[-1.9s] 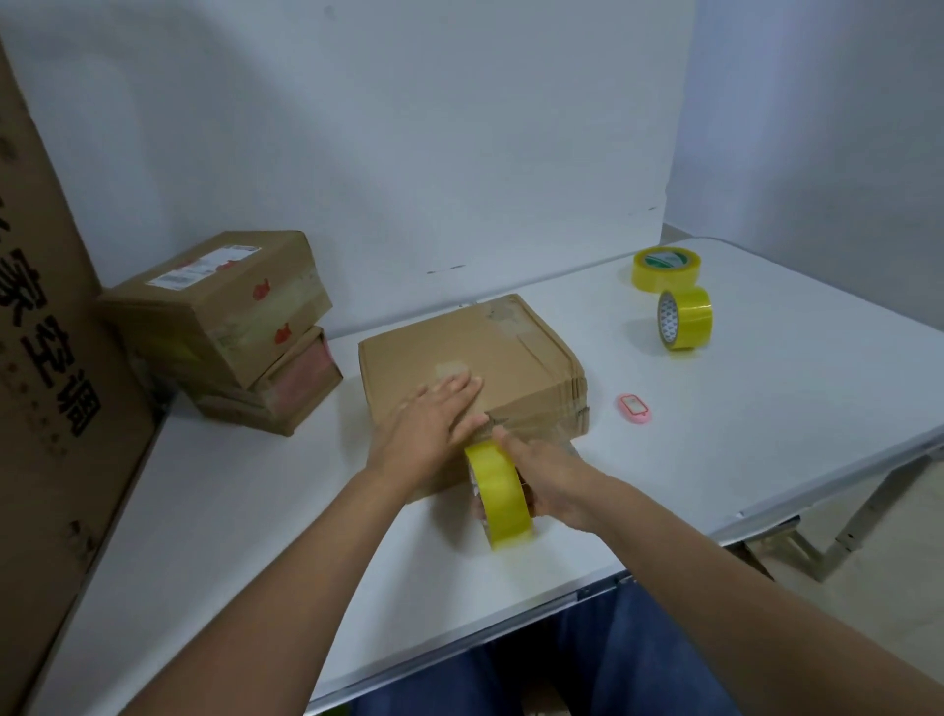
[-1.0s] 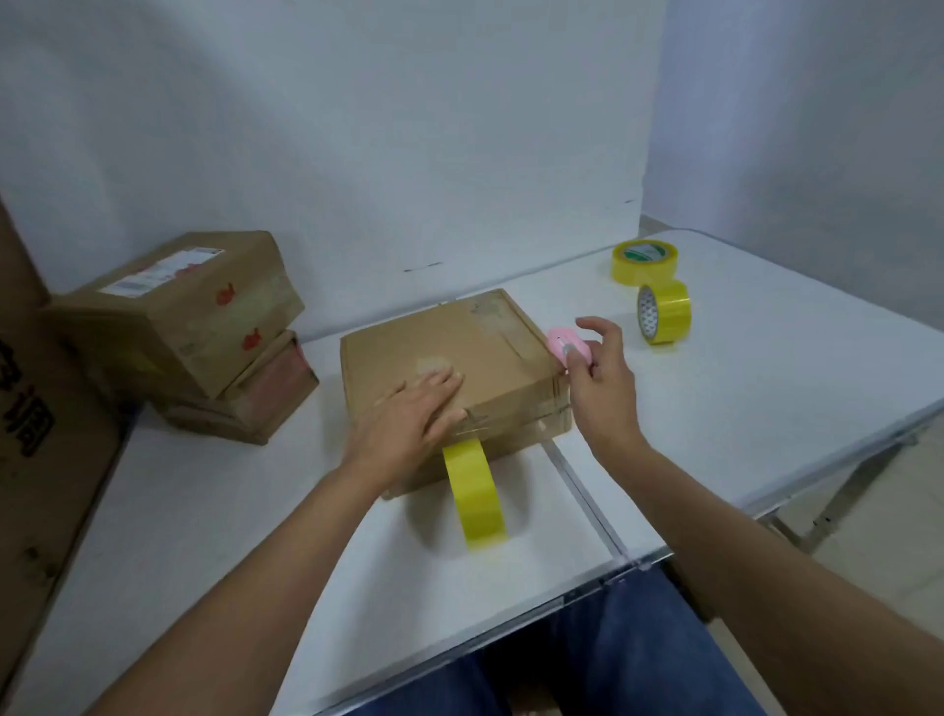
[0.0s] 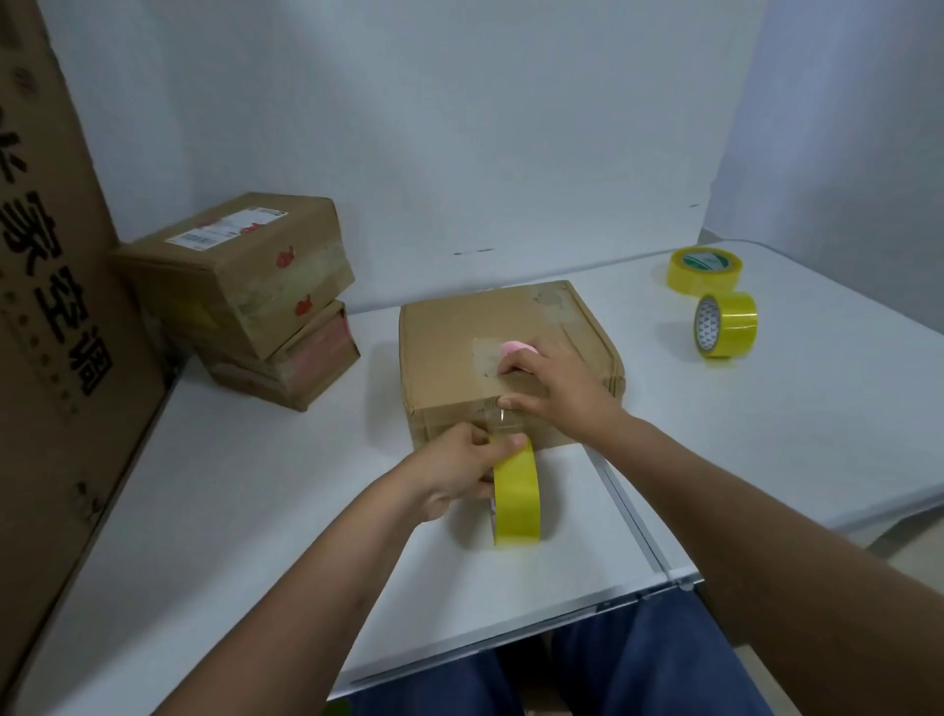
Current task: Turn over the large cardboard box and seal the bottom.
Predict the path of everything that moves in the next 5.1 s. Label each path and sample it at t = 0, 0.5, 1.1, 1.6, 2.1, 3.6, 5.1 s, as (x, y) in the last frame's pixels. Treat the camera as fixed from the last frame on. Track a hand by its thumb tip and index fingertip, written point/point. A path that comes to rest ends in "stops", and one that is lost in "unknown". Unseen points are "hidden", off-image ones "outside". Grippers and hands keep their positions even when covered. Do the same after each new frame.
yellow tape roll: (515, 490) (513, 502) (512, 505) (513, 504) (512, 499) (317, 430) (317, 430)
small pink cutter: (518, 350) (522, 347) (525, 399) (543, 416) (542, 313) (526, 328) (609, 296)
left hand: (525, 435)/(517, 452) (517, 424)/(518, 443) (509, 440)/(507, 443) (505, 442)/(500, 450) (496, 439)/(488, 443) (263, 457)/(250, 433) (510, 394)/(497, 339)
right hand: (500, 404)/(505, 373) (502, 385)/(508, 369) (516, 405)/(513, 396) (543, 420)/(542, 427) (555, 342)/(539, 322) (501, 408)/(497, 365) (606, 285)/(603, 285)

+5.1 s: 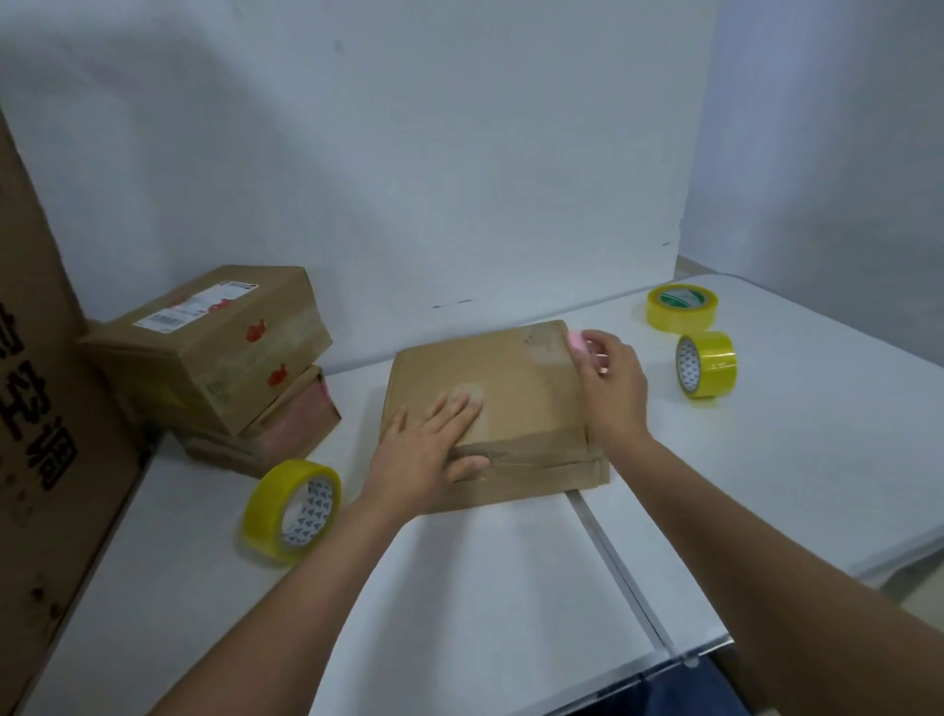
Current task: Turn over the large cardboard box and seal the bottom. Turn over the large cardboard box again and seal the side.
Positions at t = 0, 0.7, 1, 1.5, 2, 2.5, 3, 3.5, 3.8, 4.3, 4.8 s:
large cardboard box: (494, 413) (445, 409) (472, 425) (468, 439) (452, 447) (441, 445) stops
small pink cutter: (584, 348) hidden hidden hidden hidden hidden hidden (602, 473) stops
left hand: (491, 458)/(476, 397) (348, 425)/(394, 436) (367, 432)/(414, 446) (392, 432)/(379, 412) (484, 508)/(478, 444) (489, 493)/(471, 438) (488, 492)/(469, 437) (487, 492)/(471, 438) (487, 494)/(471, 441) (509, 491)/(506, 435) (505, 490)/(498, 430)
right hand: (580, 338)/(579, 337) (585, 447)/(583, 444) (577, 411)/(527, 432) (553, 434)/(532, 424) (557, 442)/(544, 435) (515, 453)/(503, 439) (500, 449)/(500, 453) (504, 441)/(504, 447) (503, 447)/(503, 451) (530, 431)/(525, 407) (528, 433)/(517, 415)

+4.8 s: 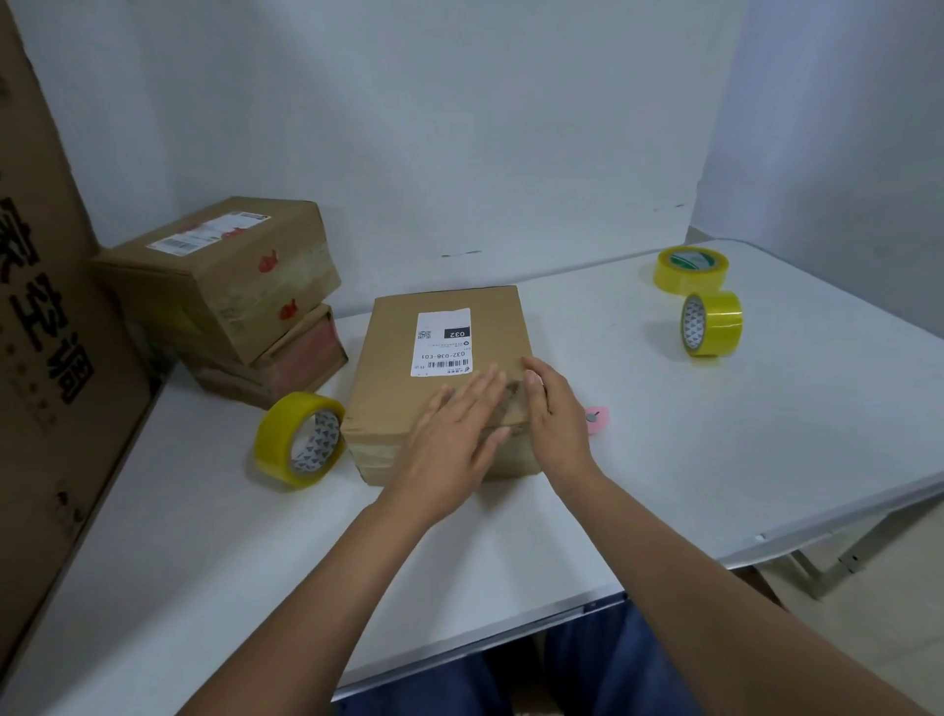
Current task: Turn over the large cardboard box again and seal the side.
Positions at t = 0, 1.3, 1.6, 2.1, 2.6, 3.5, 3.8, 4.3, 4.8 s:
yellow tape roll: (299, 438) (284, 439) (300, 380) (520, 440) (538, 484) (569, 466) (550, 475) (546, 481) (547, 467)
left hand: (507, 424)/(502, 369) (251, 448)/(271, 459) (270, 379)/(278, 369) (492, 404)/(518, 366) (479, 393)/(495, 364) (512, 402)/(486, 360) (510, 375)/(516, 367) (521, 411)/(520, 414) (501, 397)/(500, 400)
right hand: (531, 375)/(521, 359) (536, 377)/(513, 363) (535, 371)/(514, 362) (506, 345)/(470, 377) (504, 422)/(488, 432) (545, 408)/(540, 415) (530, 421)/(520, 424) (521, 434)/(510, 427) (518, 432)/(509, 452)

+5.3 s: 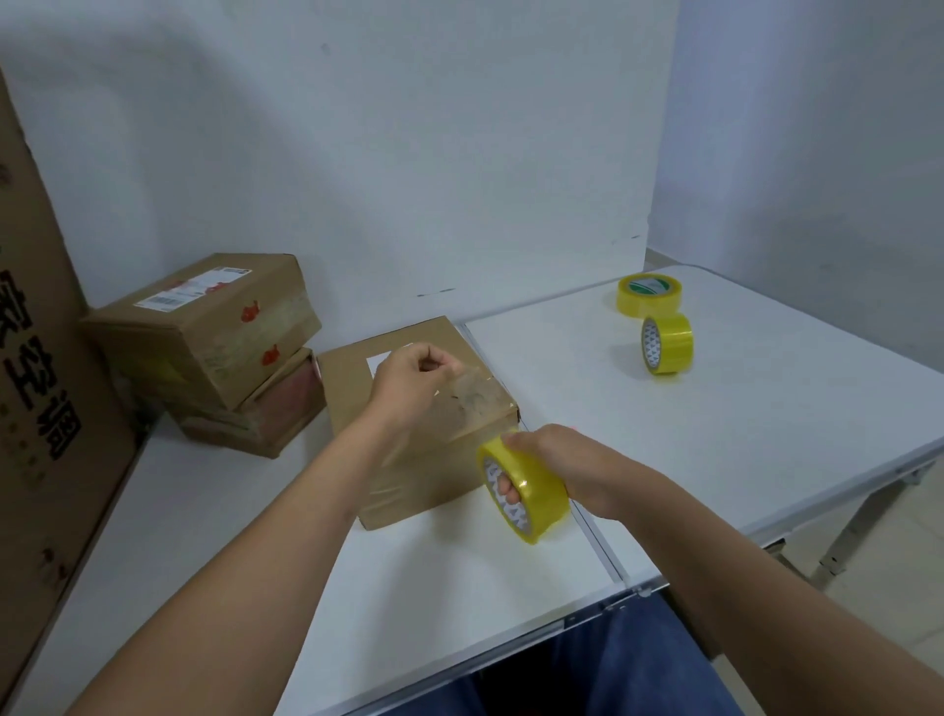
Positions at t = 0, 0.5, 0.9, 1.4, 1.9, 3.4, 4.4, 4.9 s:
large cardboard box: (419, 418) (419, 418) (419, 418) (419, 418) (420, 413) (417, 407) (434, 398) (430, 391)
yellow tape roll: (522, 487) (520, 468) (518, 468) (518, 470) (520, 474) (527, 505) (523, 493) (523, 493)
small pink cutter: (568, 436) (568, 436) (568, 436) (568, 436) (568, 436) (568, 436) (568, 403) (498, 392)
left hand: (460, 364)/(458, 367) (452, 361)/(450, 362) (455, 367)/(453, 369) (431, 366)/(434, 355) (466, 402)/(466, 379) (496, 421)/(488, 385) (501, 435)/(502, 393) (407, 379)/(434, 416)
right hand: (507, 442)/(502, 472) (498, 421)/(492, 450) (496, 412)/(493, 445) (496, 415)/(493, 449) (495, 419)/(493, 455) (511, 449)/(503, 478) (568, 412)/(565, 403) (491, 412)/(477, 409)

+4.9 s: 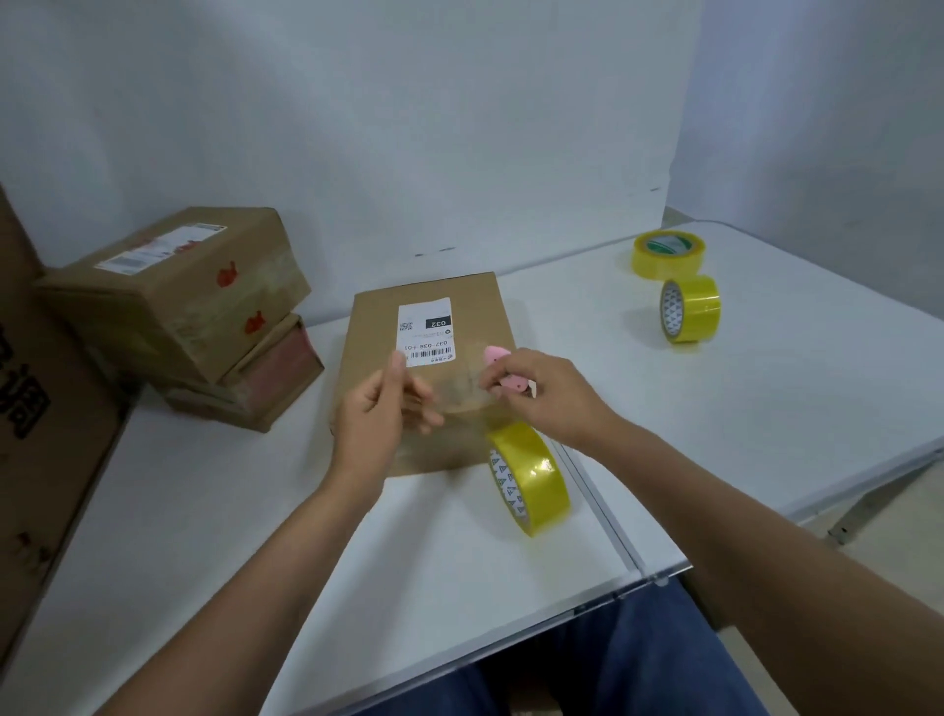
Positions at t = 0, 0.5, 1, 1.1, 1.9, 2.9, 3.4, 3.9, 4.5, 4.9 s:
yellow tape roll: (528, 477) (517, 483) (500, 511) (500, 527) (488, 538) (488, 549) (491, 541) (487, 538) (450, 528) (353, 467)
small pink cutter: (504, 369) (500, 371) (499, 369) (500, 368) (509, 371) (520, 415) (562, 438) stops
left hand: (402, 355)/(433, 395) (524, 432)/(508, 441) (515, 444)/(511, 465) (516, 455)/(512, 473) (494, 449)/(501, 468) (500, 464)/(502, 472) (504, 457)/(500, 462) (499, 455)/(495, 470) (439, 472)/(445, 471) (307, 503)/(319, 502)
right hand: (496, 390)/(480, 387) (493, 403)/(483, 387) (493, 409)/(485, 388) (492, 409)/(486, 387) (508, 373)/(503, 366) (519, 421)/(528, 428) (573, 421)/(568, 396) (491, 396)/(483, 377) (488, 420)/(490, 382) (490, 421)/(493, 379)

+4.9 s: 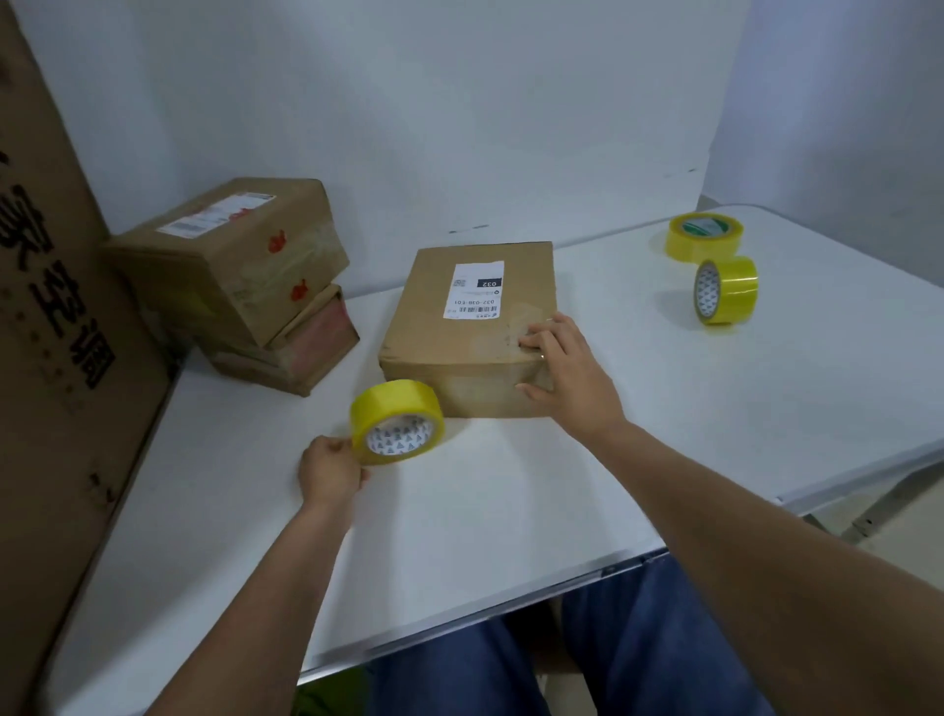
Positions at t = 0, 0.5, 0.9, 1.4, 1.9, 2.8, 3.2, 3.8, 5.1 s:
large cardboard box: (472, 328) (478, 322) (477, 325) (481, 320) (476, 315) (488, 281) (490, 275) (484, 277) (488, 320)
yellow tape roll: (397, 421) (351, 419) (336, 416) (336, 416) (336, 416) (336, 416) (336, 416) (336, 416) (342, 424)
left hand: (346, 458)/(357, 458) (317, 460)/(300, 438) (286, 385)/(286, 363) (524, 368)/(541, 373) (544, 370)/(524, 301) (487, 233)/(458, 211) (487, 288)/(448, 223) (477, 293)/(437, 232) (329, 426)/(281, 420)
right hand: (523, 387)/(527, 347) (531, 375)/(533, 331) (559, 376)/(531, 333) (559, 356)/(533, 328) (582, 328)/(571, 304) (516, 253)/(531, 228) (487, 209)/(524, 191) (485, 201)/(525, 212) (498, 247)/(486, 239)

